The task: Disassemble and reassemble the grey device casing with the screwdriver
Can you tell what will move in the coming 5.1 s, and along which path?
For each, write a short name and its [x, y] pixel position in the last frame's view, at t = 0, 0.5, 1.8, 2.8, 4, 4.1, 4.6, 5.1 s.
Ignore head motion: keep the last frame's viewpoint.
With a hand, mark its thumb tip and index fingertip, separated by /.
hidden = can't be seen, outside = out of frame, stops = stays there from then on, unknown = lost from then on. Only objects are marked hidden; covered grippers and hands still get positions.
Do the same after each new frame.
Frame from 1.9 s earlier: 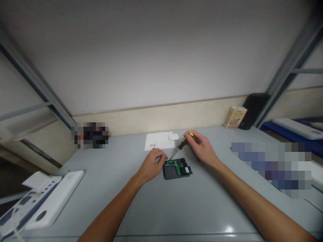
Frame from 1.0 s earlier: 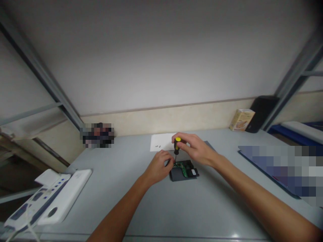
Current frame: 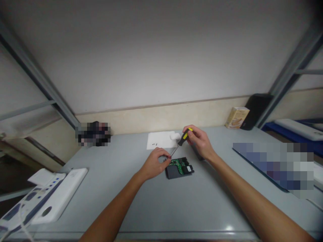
black and yellow screwdriver: [182, 141] [181, 142] [179, 144] [170, 144] [175, 146] stops
right hand: [187, 131]/[183, 133] [187, 132]/[183, 134] [183, 135]/[180, 138] [167, 133]/[162, 133] [170, 135]/[173, 138] [175, 129]/[169, 136] [178, 127]/[171, 133] [177, 130]/[172, 135]

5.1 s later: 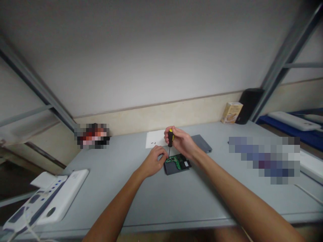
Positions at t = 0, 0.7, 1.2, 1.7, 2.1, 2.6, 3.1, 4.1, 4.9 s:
black and yellow screwdriver: [170, 142] [173, 141] [207, 143] [205, 145] [201, 155] [202, 157] [194, 166] [170, 137] [171, 137]
grey device base with green circuit board: [177, 164] [177, 164] [176, 163] [176, 161] [176, 162] [176, 160] [178, 163] [174, 159] [172, 159]
grey vented casing cover: [201, 143] [201, 143] [196, 143] [195, 154] [193, 154] [189, 158] [181, 162] [174, 154] [172, 152]
left hand: [168, 154]/[168, 160] [168, 154]/[168, 160] [172, 180]/[174, 154] [170, 171]/[170, 150] [169, 171]/[170, 151] [171, 172]/[170, 151] [172, 175]/[172, 149] [168, 154]/[169, 160] [154, 143]/[155, 143]
right hand: [172, 128]/[168, 132] [169, 128]/[170, 133] [190, 146]/[198, 139] [200, 147]/[197, 149] [192, 163]/[195, 146] [199, 167]/[185, 150] [193, 174]/[174, 156] [172, 133]/[172, 136] [174, 131]/[172, 135]

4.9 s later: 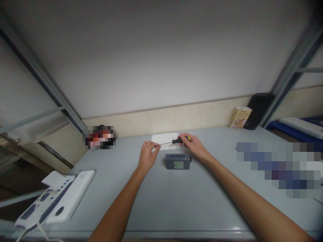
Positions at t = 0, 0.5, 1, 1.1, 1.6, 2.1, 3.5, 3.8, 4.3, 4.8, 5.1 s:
black and yellow screwdriver: [177, 141] [177, 142] [176, 142] [177, 142] [178, 141] [178, 141] [178, 141] [182, 135] [201, 135] [198, 137] [195, 138]
left hand: [160, 146]/[160, 147] [160, 147]/[161, 147] [160, 147]/[162, 147] [160, 147]/[162, 147] [160, 148]/[162, 147] [161, 148]/[162, 147] [163, 149]/[164, 149] [166, 147]/[167, 149] [181, 164]/[180, 153] [181, 162]/[182, 154] [181, 162]/[184, 155]
right hand: [180, 135]/[178, 139] [180, 136]/[178, 140] [180, 136]/[179, 140] [180, 135]/[179, 140] [181, 135]/[180, 139] [181, 135]/[180, 139] [181, 135]/[181, 138] [188, 129]/[186, 126] [207, 121]/[202, 121] [202, 126]/[198, 126] [199, 129]/[190, 125]

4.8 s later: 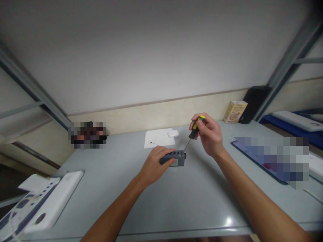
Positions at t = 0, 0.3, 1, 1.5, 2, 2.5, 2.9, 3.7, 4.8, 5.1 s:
black and yellow screwdriver: [193, 133] [190, 135] [194, 133] [173, 133] [172, 135] [171, 135] [172, 135] [175, 133] [169, 139] [160, 141]
left hand: [175, 160]/[176, 151] [175, 160]/[178, 152] [175, 160]/[181, 155] [160, 150]/[165, 141] [154, 145]/[155, 140] [154, 144]/[155, 144] [154, 144]/[155, 145] [155, 143]/[158, 140] [162, 162]/[168, 151] [162, 162]/[168, 151]
right hand: [197, 121]/[193, 121] [195, 124]/[185, 121] [192, 118]/[193, 118] [179, 127]/[177, 128] [178, 128]/[175, 130] [179, 127]/[175, 129] [178, 128]/[175, 129] [183, 124]/[180, 125] [171, 134]/[164, 122] [160, 138]/[152, 133]

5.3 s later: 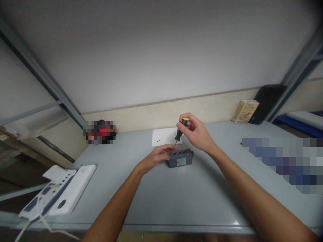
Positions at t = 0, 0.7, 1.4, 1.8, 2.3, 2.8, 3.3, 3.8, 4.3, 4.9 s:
black and yellow screwdriver: [179, 134] [175, 135] [179, 131] [185, 126] [195, 125] [192, 129] stops
grey device base with green circuit board: [180, 161] [188, 162] [184, 162] [185, 165] [179, 152] [182, 150] stops
grey vented casing cover: [180, 153] [187, 155] [185, 170] [186, 174] [181, 155] stops
left hand: [172, 158]/[179, 150] [182, 161]/[180, 161] [177, 152]/[176, 153] [183, 178]/[183, 157] [173, 149]/[176, 154] [171, 144]/[175, 144] [173, 145]/[174, 148] stops
right hand: [177, 124]/[180, 123] [178, 134]/[179, 132] [184, 127]/[185, 127] [192, 121]/[192, 122] [204, 117]/[202, 117] [199, 121]/[197, 121] stops

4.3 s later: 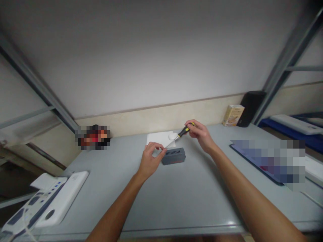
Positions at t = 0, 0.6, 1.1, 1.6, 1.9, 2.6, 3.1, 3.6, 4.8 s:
black and yellow screwdriver: [182, 133] [182, 133] [182, 134] [196, 130] [194, 131] [190, 130] [170, 136] [167, 139] [170, 134]
left hand: [165, 149]/[165, 151] [165, 149]/[164, 151] [165, 149]/[165, 151] [171, 156]/[170, 150] [171, 156]/[170, 151] [172, 157]/[171, 152] [143, 140]/[146, 139] [149, 146]/[150, 143] [155, 145]/[156, 143]
right hand: [187, 125]/[186, 126] [188, 125]/[187, 126] [187, 125]/[186, 126] [202, 118]/[201, 122] [198, 119]/[196, 121] [191, 119]/[191, 121] [174, 134]/[174, 133] [172, 137]/[171, 135] [176, 130]/[175, 129]

